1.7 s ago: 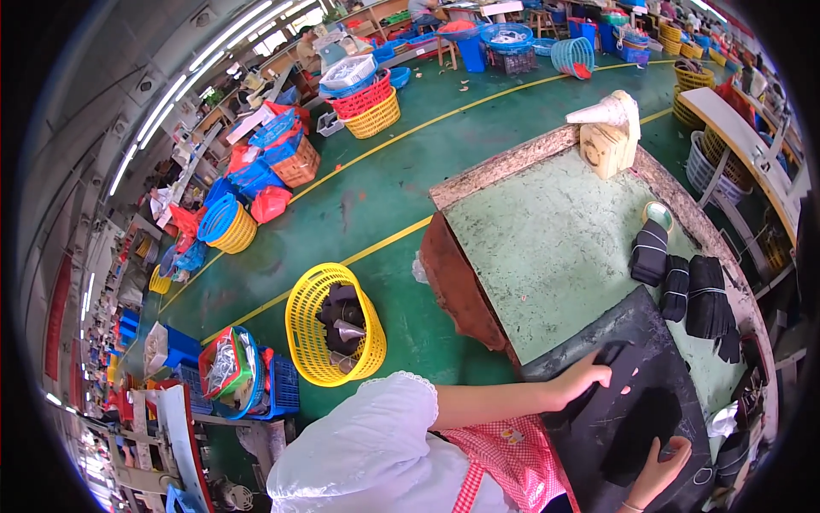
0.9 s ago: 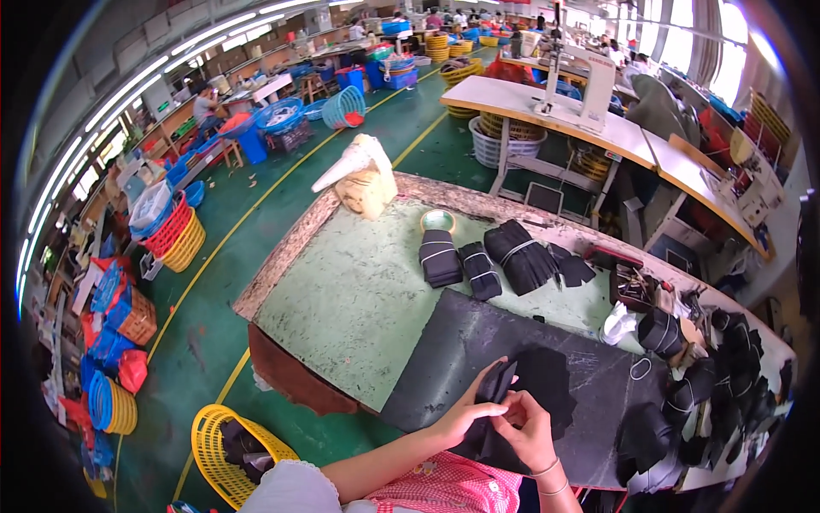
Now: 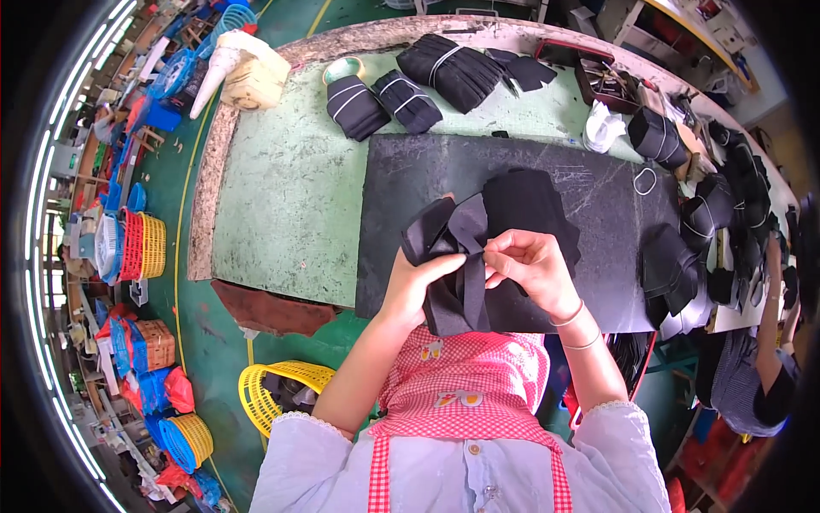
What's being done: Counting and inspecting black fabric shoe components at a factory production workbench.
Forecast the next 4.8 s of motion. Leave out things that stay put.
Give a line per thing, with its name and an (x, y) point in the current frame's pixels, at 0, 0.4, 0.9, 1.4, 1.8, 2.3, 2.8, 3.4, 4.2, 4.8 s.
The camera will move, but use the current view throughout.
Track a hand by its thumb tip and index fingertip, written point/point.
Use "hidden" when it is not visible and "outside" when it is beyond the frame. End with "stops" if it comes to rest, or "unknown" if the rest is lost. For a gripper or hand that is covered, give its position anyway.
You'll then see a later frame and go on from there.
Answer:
stack of black fabric pieces: (447, 254) (425, 249) (454, 255) (412, 256) (464, 257) (413, 257) (471, 256) (439, 261) (463, 263) (459, 260)
black fabric piece: hidden hidden hidden hidden hidden (493, 248) (539, 217) hidden hidden hidden
left hand: (457, 257)/(449, 212) (426, 260)/(418, 207) (452, 259)/(446, 218) (404, 236)/(418, 204) (452, 235)/(464, 201) (396, 256)/(415, 208) (457, 241)/(470, 206) (409, 216)/(427, 196) (461, 284)/(468, 199) (457, 283)/(456, 192)
right hand: (490, 255)/(485, 253) (505, 254)/(505, 252) (490, 270)/(507, 260) (530, 247)/(548, 233) (473, 278)/(477, 273) (526, 247)/(527, 245) (484, 275)/(496, 267) (526, 246)/(546, 236) (480, 286)/(470, 286) (484, 278)/(484, 275)

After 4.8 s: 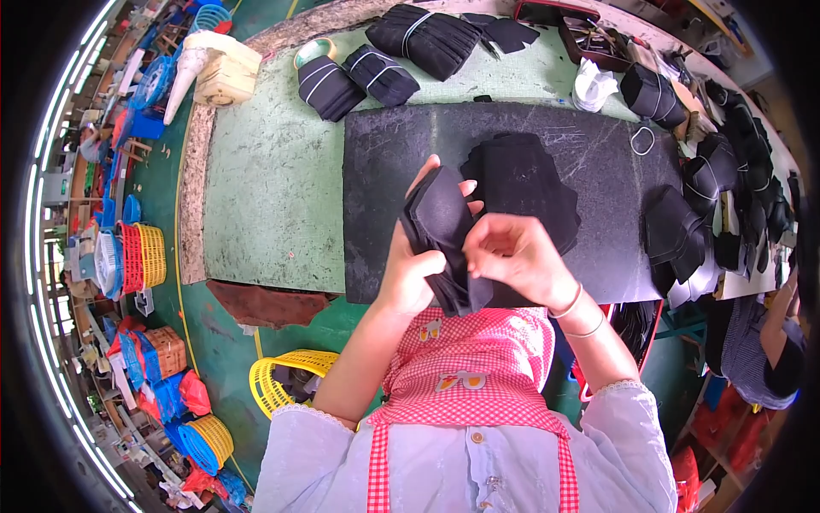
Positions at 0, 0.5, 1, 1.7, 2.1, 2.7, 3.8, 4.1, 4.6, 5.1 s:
stack of black fabric pieces: (443, 236) (430, 235) (397, 234) (447, 244) (417, 235) (428, 240) (442, 237) stops
left hand: (442, 261)/(435, 165) (418, 239)/(416, 166) (381, 236)/(398, 172) (443, 249)/(460, 174) (404, 236)/(427, 189) (415, 214)/(442, 188) (446, 262)/(451, 172) (443, 260)/(443, 177) (447, 255)/(432, 165) (443, 253)/(431, 163)
right hand: (472, 254)/(472, 250) (488, 247)/(505, 235) (536, 202)/(548, 199) (471, 257)/(466, 256) (503, 229)/(527, 212) (475, 251)/(499, 223) (468, 260)/(459, 254) (480, 253)/(472, 249) (483, 245)/(474, 247) (473, 249)/(471, 241)

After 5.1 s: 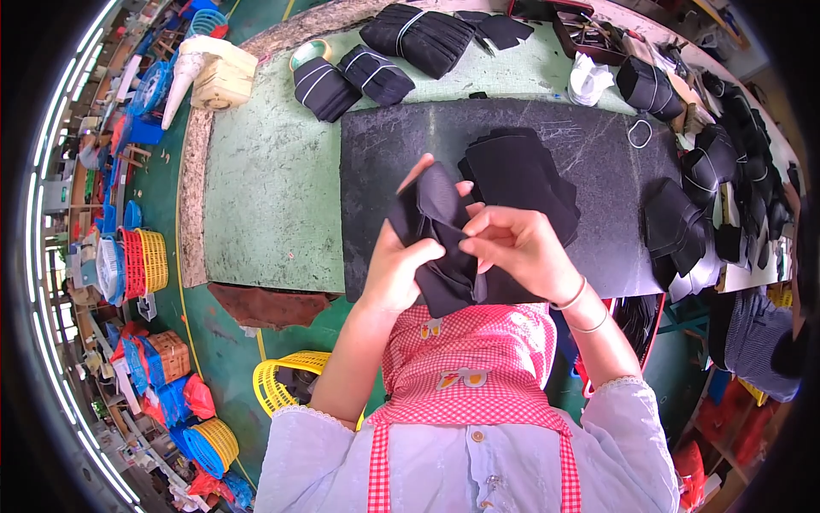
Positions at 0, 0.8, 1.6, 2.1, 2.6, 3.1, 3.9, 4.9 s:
stack of black fabric pieces: (437, 237) (440, 236) (439, 234) (435, 230) (434, 233) (420, 227) (419, 218) (401, 203)
black fabric piece: hidden hidden hidden hidden hidden hidden (480, 197) (531, 190)
left hand: (439, 250)/(425, 161) (429, 245)/(430, 164) (454, 243)/(432, 163) (447, 241)/(417, 158) (457, 250)/(426, 159) (434, 239)/(395, 158) (467, 242)/(420, 153) (450, 195)/(368, 118)
right hand: (469, 245)/(468, 238) (463, 250)/(466, 236) (472, 244)/(473, 237) (472, 243)/(472, 234) (469, 250)/(469, 242) (497, 252)/(500, 242) (490, 246)/(499, 238) (537, 209)/(550, 221)

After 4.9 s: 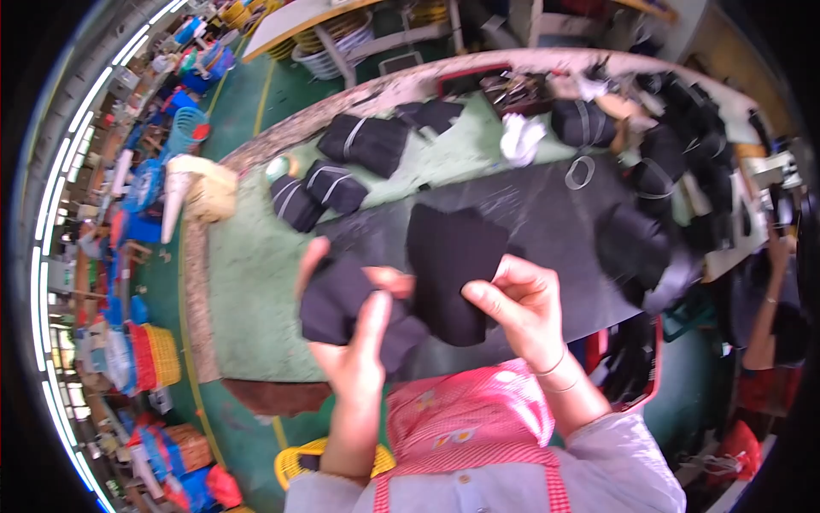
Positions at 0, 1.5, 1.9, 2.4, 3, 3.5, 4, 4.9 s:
stack of black fabric pieces: (352, 308) (395, 286) (389, 300) (366, 306) (407, 297) (393, 297) (364, 323) (372, 339)
black fabric piece: hidden hidden hidden (472, 300) (481, 292) (462, 313) (474, 254) (480, 255)
left hand: (386, 296)/(318, 246) (448, 281)/(405, 253) (450, 286)/(396, 264) (410, 303)/(367, 258) (411, 271)/(399, 241) (416, 293)/(404, 270) (357, 300)/(368, 290) (331, 323)/(371, 297)
right hand: (463, 289)/(476, 296) (472, 291)/(470, 270) (480, 288)/(478, 274) (468, 312)/(481, 287) (484, 262)/(480, 277) (471, 315)/(465, 306) (486, 255)/(504, 248) (391, 360)/(392, 341)

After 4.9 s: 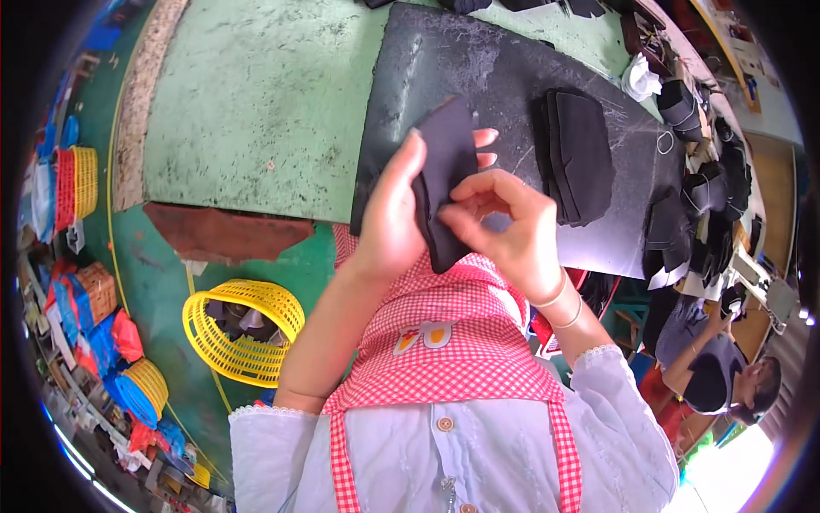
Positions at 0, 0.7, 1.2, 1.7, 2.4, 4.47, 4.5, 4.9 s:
stack of black fabric pieces: (446, 180) (566, 218) (568, 181) (438, 133) (551, 155) (407, 103) (404, 103) (517, 155)
black fabric piece: hidden hidden hidden hidden hidden (551, 160) (551, 159) (572, 137)
left hand: (404, 133)/(469, 122) (580, 215)/(590, 172) (582, 208)/(597, 140) (454, 137)/(451, 86) (553, 146)/(549, 124) (406, 101)/(384, 59) (400, 103)/(377, 66) (534, 146)/(506, 94)
right hand: (453, 218)/(468, 194) (587, 225)/(582, 217) (581, 209)/(577, 200) (606, 161)/(614, 161) (545, 207)/(554, 191) (592, 168)/(591, 167) (593, 168)/(595, 167) (558, 176)/(571, 168)

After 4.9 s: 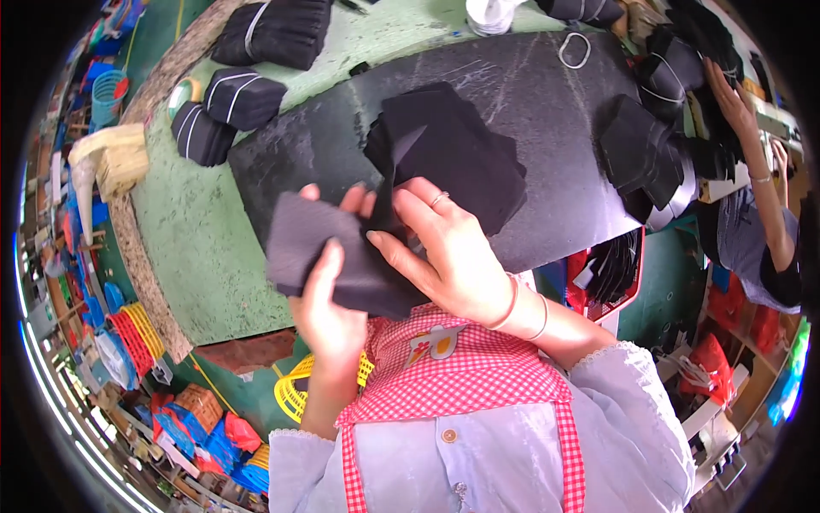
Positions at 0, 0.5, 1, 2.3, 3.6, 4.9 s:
stack of black fabric pieces: (336, 254) (392, 238) (392, 203) (381, 213) (451, 178) (446, 168)
black fabric piece: (395, 180) (441, 171) (459, 156) hidden hidden hidden
left hand: (331, 248)/(310, 195) (388, 223)/(382, 185) (416, 225)/(394, 195) (381, 223)/(363, 196) (498, 173)/(467, 126) (474, 165)/(443, 101)
right hand: (376, 251)/(399, 223) (486, 189)/(502, 178) (442, 247)/(445, 232) (509, 197)/(512, 184) (529, 195)/(528, 155) (530, 187)/(503, 175)

